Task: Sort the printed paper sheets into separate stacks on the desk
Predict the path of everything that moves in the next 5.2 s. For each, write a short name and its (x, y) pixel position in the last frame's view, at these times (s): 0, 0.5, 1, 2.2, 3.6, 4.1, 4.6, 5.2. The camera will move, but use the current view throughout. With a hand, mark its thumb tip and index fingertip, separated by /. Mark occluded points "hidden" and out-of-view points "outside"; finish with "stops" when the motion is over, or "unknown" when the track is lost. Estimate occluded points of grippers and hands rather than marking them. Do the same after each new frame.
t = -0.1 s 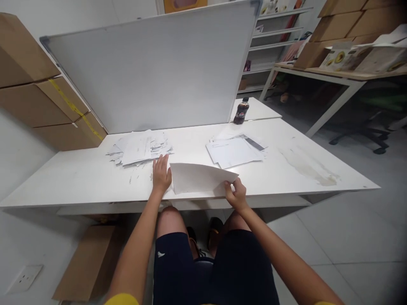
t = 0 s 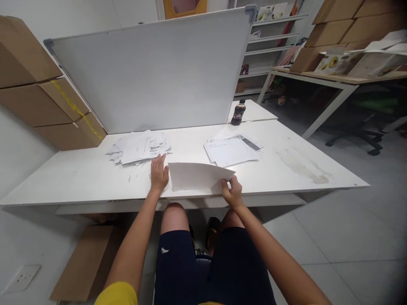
white paper sheets: (199, 177) (198, 173) (201, 172) (194, 185) hidden (235, 150) (242, 152) (242, 152)
white printed paper sheets: (139, 147) (139, 147) (139, 147) (139, 147) (139, 147) (139, 147) (140, 151) (182, 146)
left hand: (167, 166)/(167, 155) (168, 171)/(171, 161) (178, 175)/(176, 179) (174, 190)/(172, 187) (192, 181)/(195, 170) (193, 183)/(188, 160) (194, 184)/(190, 167) (190, 180)/(188, 167)
right hand: (222, 179)/(223, 180) (222, 179)/(223, 179) (223, 179)/(222, 176) (220, 193)/(217, 192) unknown

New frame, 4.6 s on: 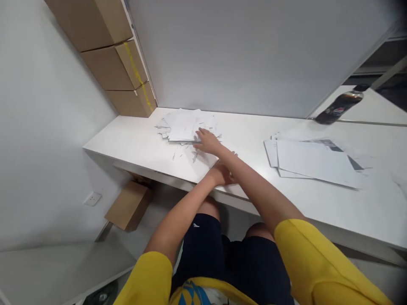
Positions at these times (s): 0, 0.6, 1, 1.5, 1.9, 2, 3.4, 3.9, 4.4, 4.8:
white printed paper sheets: (188, 127) (245, 133) (276, 165) (274, 161) (269, 168) (270, 165) (321, 154) (324, 156) stops
lightly printed paper sheets: hidden hidden hidden hidden hidden hidden hidden (187, 118) (179, 113) (181, 127)
left hand: (240, 178)/(239, 158) (236, 173)/(238, 157) (237, 172)/(239, 159) (237, 171)/(237, 165) (237, 167)/(236, 157) (236, 169)/(238, 157) (241, 158)/(242, 154) (213, 135)/(210, 127) (177, 120)/(176, 119) (173, 140)/(177, 139)
right hand: (197, 144)/(196, 133) (264, 152)/(257, 152) (290, 182)/(288, 185) (289, 179)/(293, 169) (289, 181)/(291, 173) (291, 182)/(291, 175) (345, 173)/(345, 164) (317, 179)/(343, 175) (316, 176)/(337, 171) (321, 178)/(334, 172)

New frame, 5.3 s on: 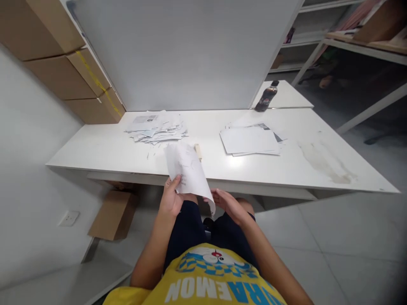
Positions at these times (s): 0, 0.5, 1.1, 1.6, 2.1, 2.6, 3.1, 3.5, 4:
lightly printed paper sheets: (188, 172) (208, 170) (212, 147) (212, 150) (212, 161) (214, 176) (217, 170) stops
left hand: (180, 175)/(182, 170) (191, 178)/(189, 174) (188, 162)/(189, 163) (190, 168)/(186, 159) (186, 161)/(187, 154) (187, 168)/(191, 156) (190, 166)/(193, 157) (200, 171)/(202, 158) (198, 168)/(201, 159)
right hand: (215, 189)/(207, 193) (232, 184)/(231, 179) (232, 161)/(233, 156) (229, 161)/(226, 156) (231, 175)/(230, 169) (235, 187)/(234, 181) (239, 182)/(237, 177) (239, 178)/(238, 172) (239, 174)/(236, 170)

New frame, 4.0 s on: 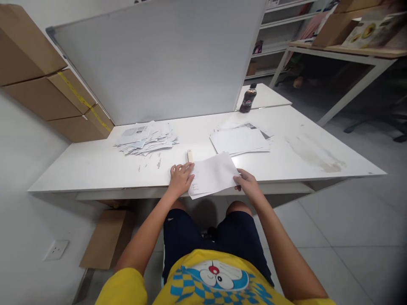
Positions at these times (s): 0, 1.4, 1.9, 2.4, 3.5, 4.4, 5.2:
lightly printed paper sheets: (214, 175) (241, 139) stops
paper sheets with gray printed table: (135, 134) (132, 137) (118, 133) (200, 158) (236, 185) (228, 186) (226, 170)
left hand: (192, 175)/(195, 164) (186, 163)/(180, 155) (186, 161)/(181, 153) (179, 154)/(185, 156) (206, 187)/(206, 184) (213, 188)/(208, 183) (202, 176)/(199, 179)
right hand: (234, 176)/(231, 171) (134, 148)/(134, 140) (143, 133)/(141, 136) (229, 154)/(228, 157) (269, 196)/(271, 193) (245, 219)/(244, 207) (246, 173)/(243, 168)

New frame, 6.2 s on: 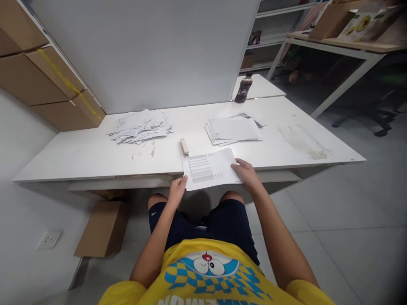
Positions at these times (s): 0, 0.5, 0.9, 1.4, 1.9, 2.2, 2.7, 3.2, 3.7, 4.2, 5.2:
paper sheets with gray printed table: (211, 169) (210, 164) (211, 161) (211, 161) (231, 128) (230, 127) (232, 123) (237, 122) stops
paper sheets with black printed grid: hidden hidden hidden hidden hidden hidden hidden hidden hidden (132, 124) (135, 136)
stack of printed papers: (234, 131) (234, 131) (234, 131) (234, 131) (234, 131) (234, 131) (235, 121) (237, 122) (235, 126) stops
left hand: (189, 174)/(185, 188) (188, 171)/(186, 184) (196, 162)/(191, 152) (192, 161)/(192, 152) (187, 149)/(185, 141) (189, 153)/(190, 145) (226, 137)/(210, 123) (228, 137)/(217, 123) (208, 132)/(211, 127) (137, 131)/(137, 131) (141, 144)/(142, 146)
right hand: (230, 164)/(229, 162) (230, 159)/(228, 157) (229, 156)/(225, 154) (230, 156)/(227, 155) (252, 128)/(249, 126) (247, 125)/(251, 119) (252, 121)/(255, 122) (262, 124)/(259, 128) (268, 133)/(268, 133) (253, 147)/(261, 143) (254, 150)/(262, 145)

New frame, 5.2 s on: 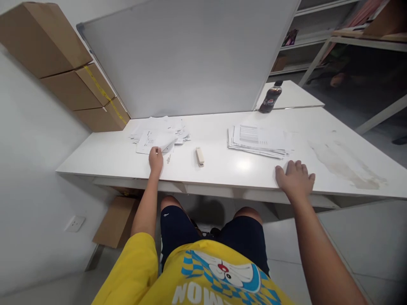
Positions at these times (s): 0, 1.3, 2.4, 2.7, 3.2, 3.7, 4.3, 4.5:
paper sheets with black printed grid: (155, 141) (157, 158) (170, 153) (213, 176) (242, 160) (223, 170) (215, 185) (216, 179)
left hand: (159, 149)/(160, 151) (167, 168)/(161, 161) (172, 170)/(173, 160) (215, 196)/(228, 186) (209, 178)/(193, 156) (202, 166)/(200, 165) (194, 186)/(186, 177) (196, 183)/(190, 174)
right hand: (279, 167)/(289, 162) (281, 168)/(288, 164) (289, 173)/(280, 162) (227, 189)/(222, 182) (262, 174)/(261, 169) (246, 170)/(247, 169) (240, 184)/(241, 179) (242, 179)/(243, 173)

